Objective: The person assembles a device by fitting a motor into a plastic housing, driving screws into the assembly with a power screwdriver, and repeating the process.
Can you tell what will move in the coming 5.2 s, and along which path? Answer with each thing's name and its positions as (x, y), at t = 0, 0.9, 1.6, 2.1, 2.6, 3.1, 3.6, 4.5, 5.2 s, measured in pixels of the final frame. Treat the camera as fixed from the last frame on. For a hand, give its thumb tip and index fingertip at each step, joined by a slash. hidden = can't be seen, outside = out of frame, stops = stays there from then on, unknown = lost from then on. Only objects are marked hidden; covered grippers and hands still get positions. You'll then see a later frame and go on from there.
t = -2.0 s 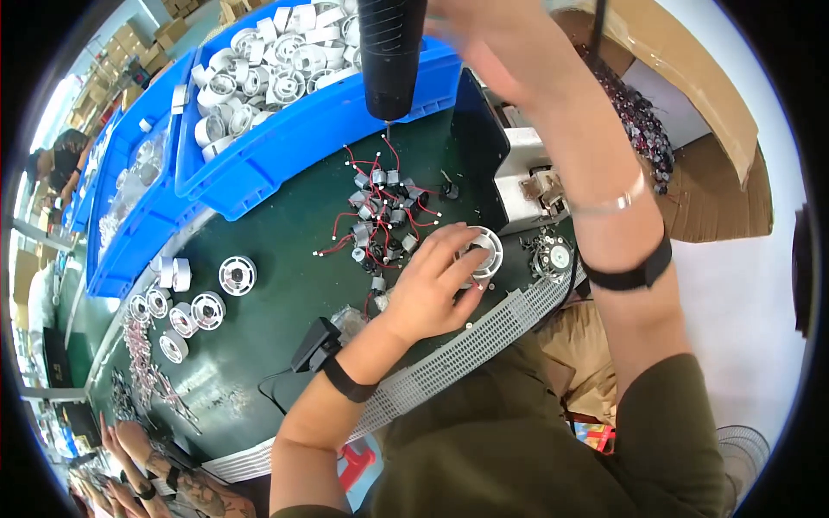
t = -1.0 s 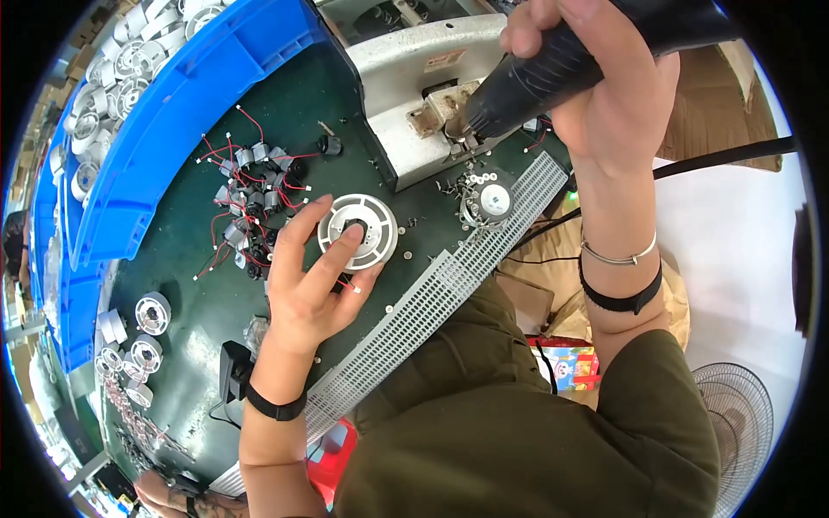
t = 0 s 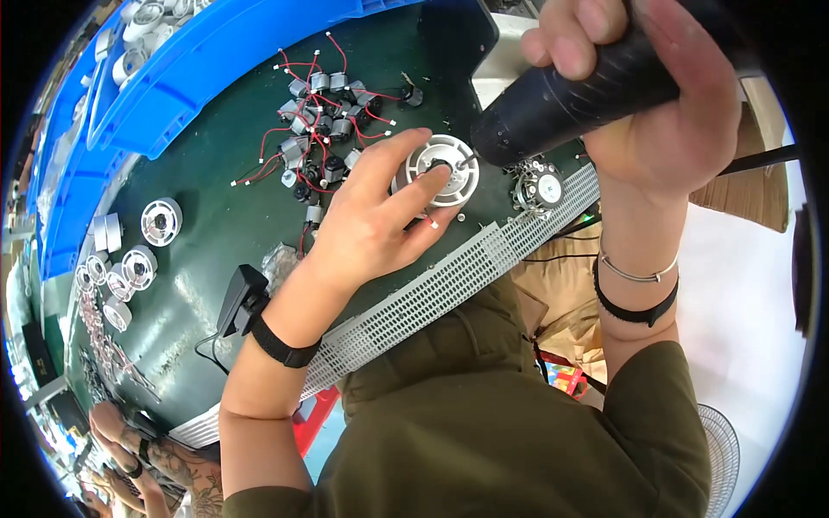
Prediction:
black power screwdriver: (596, 88) (569, 103) (545, 95) (603, 53) outside hidden hidden hidden hidden
round white plastic housing: (442, 171) (447, 172) (451, 173) (428, 163) (196, 226) stops
small motor with red wire: (440, 168) (442, 170) (446, 170) (418, 163) (279, 195) (191, 228) stops
small motor with red wire: hidden hidden hidden hidden hidden (321, 147) (447, 126) (454, 168) (444, 178)
left hand: (443, 208)/(445, 173) (446, 209)/(445, 173) (449, 210)/(448, 174) (430, 198)/(414, 129) (263, 174)/(233, 146) (288, 144)/(284, 141) (181, 53)/(178, 26) (439, 212)/(430, 119) (447, 223)/(445, 162)

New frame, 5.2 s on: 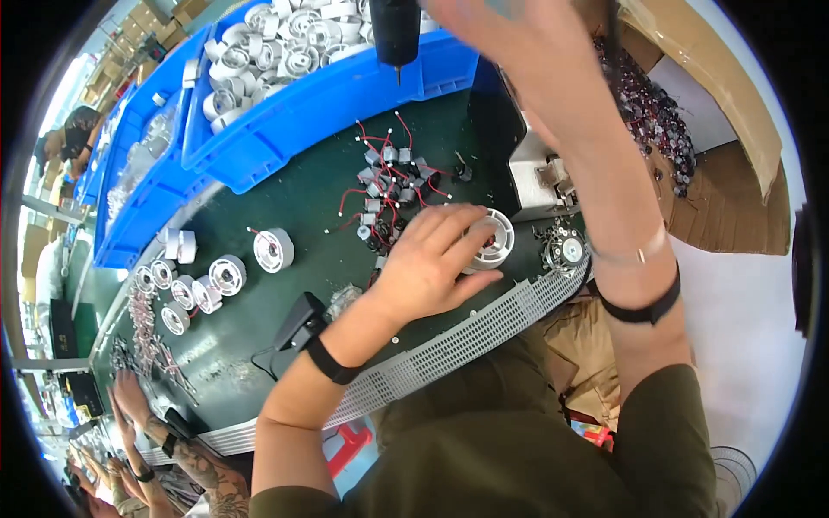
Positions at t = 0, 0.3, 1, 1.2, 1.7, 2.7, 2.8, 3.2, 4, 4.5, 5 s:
black power screwdriver: (395, 28) (440, 47) (637, 156) (640, 158) (640, 158) (655, 186) (654, 189) (594, 151) (585, 154) (588, 115) (587, 90)
small motor with red wire: (488, 238) (491, 235) (469, 241) (469, 240) (470, 240) (472, 237) (479, 234) (486, 233) (491, 234) (484, 235) hidden
left hand: (489, 275)/(490, 226) (485, 261)/(490, 228) (470, 269)/(471, 235) (468, 267)/(471, 234) (474, 269)/(474, 237) (476, 268)/(473, 233) (483, 266)/(480, 233) (487, 262)/(484, 236) (489, 265)/(487, 236) (497, 255)/(481, 206) (215, 210)/(190, 200)

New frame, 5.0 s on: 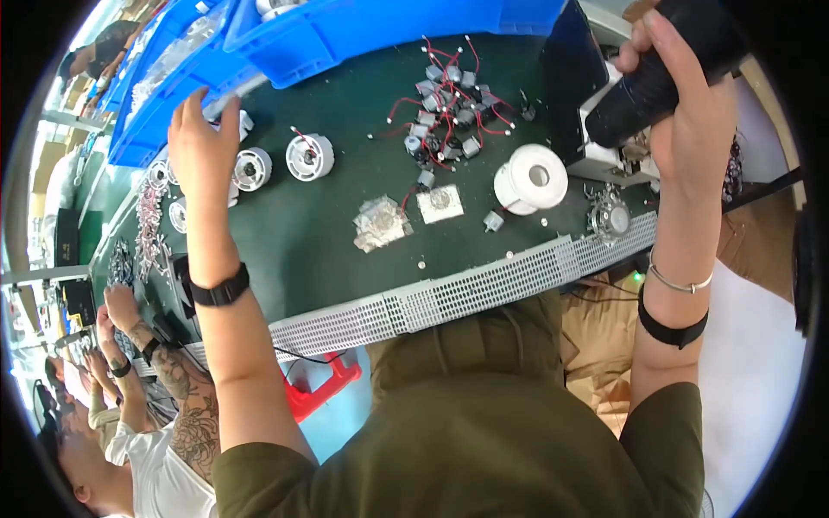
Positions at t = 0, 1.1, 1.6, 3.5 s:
black power screwdriver: (661, 75) outside outside (687, 118)
round white plastic housing: hidden hidden (453, 89) (526, 175)
small motor with red wire: hidden (502, 160) (580, 145) (525, 174)
left hand: (245, 103)/(219, 92) outside (459, 132)/(449, 52) (520, 208)/(534, 172)
right hand: (651, 14)/(647, 9) (492, 177)/(493, 141) (587, 158)/(582, 129) unknown

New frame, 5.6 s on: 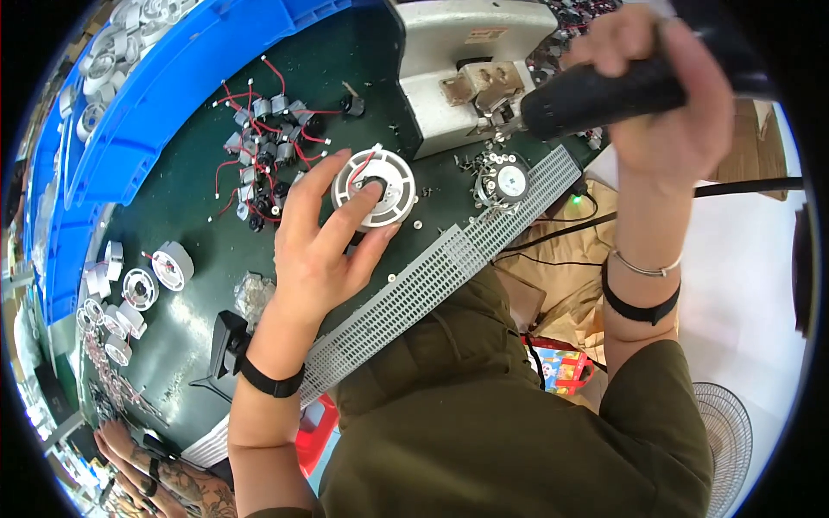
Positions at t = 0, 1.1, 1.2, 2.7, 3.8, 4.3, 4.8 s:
black power screwdriver: (622, 88) (500, 83) (494, 83) outside outside stops
round white plastic housing: (376, 189) (393, 181) (391, 182) (139, 293) stops
small motor with red wire: hidden hidden hidden (248, 130) (333, 156) (348, 181) (371, 191)
left hand: (384, 225)/(377, 187) (402, 221)/(386, 187) (403, 221)/(386, 187) (246, 132)/(238, 124) (169, 24)/(160, 3) (139, 40)/(137, 34) (192, 39)/(183, 15)
right hand: (722, 82)/(685, 3) outside outside outside (335, 204)/(319, 151) (341, 206)/(333, 172) (366, 219)/(356, 185)

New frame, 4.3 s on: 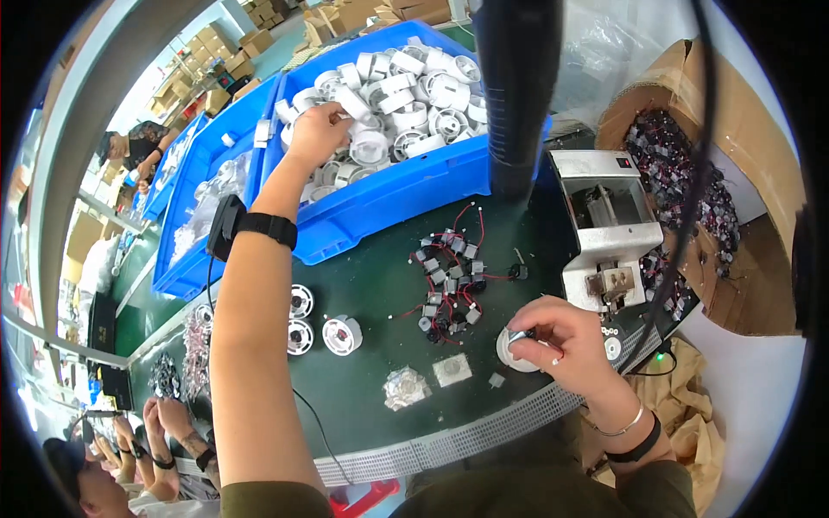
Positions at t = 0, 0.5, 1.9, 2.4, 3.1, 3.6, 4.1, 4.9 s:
black power screwdriver: (518, 91) (518, 91) (518, 91) (507, 104) (492, 121) (673, 247) (669, 256) (683, 255)
round white plastic housing: hidden (391, 140) (531, 340) (528, 342) (537, 343) (528, 339) stops
small motor with red wire: (521, 337) (532, 347) (538, 342) (531, 341) (536, 344) (527, 339) stops
left hand: (348, 126)/(344, 118) (398, 155)/(390, 125) (527, 360)/(534, 298) (522, 366)/(542, 311) (526, 367)/(537, 341) (517, 360)/(528, 339) stops
right hand: (511, 350)/(514, 328) (522, 362)/(524, 340) (558, 337)/(544, 320) (556, 351)/(535, 339) (442, 49)/(450, 46) (700, 215)/(688, 177) (696, 231)/(688, 190) (705, 240)/(702, 195)

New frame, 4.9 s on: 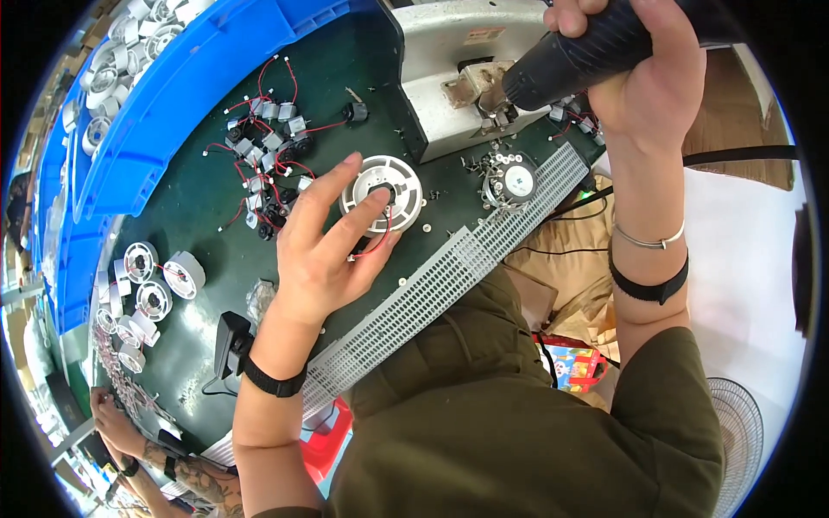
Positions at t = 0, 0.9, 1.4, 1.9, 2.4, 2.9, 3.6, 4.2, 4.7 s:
left hand: (384, 230)/(383, 194) (383, 231)/(381, 195) (385, 228)/(382, 195) (404, 224)/(389, 191) (409, 220)/(393, 191) (411, 220)/(395, 192) (328, 221)/(302, 174) (374, 197)/(366, 186) (354, 214)/(339, 175)

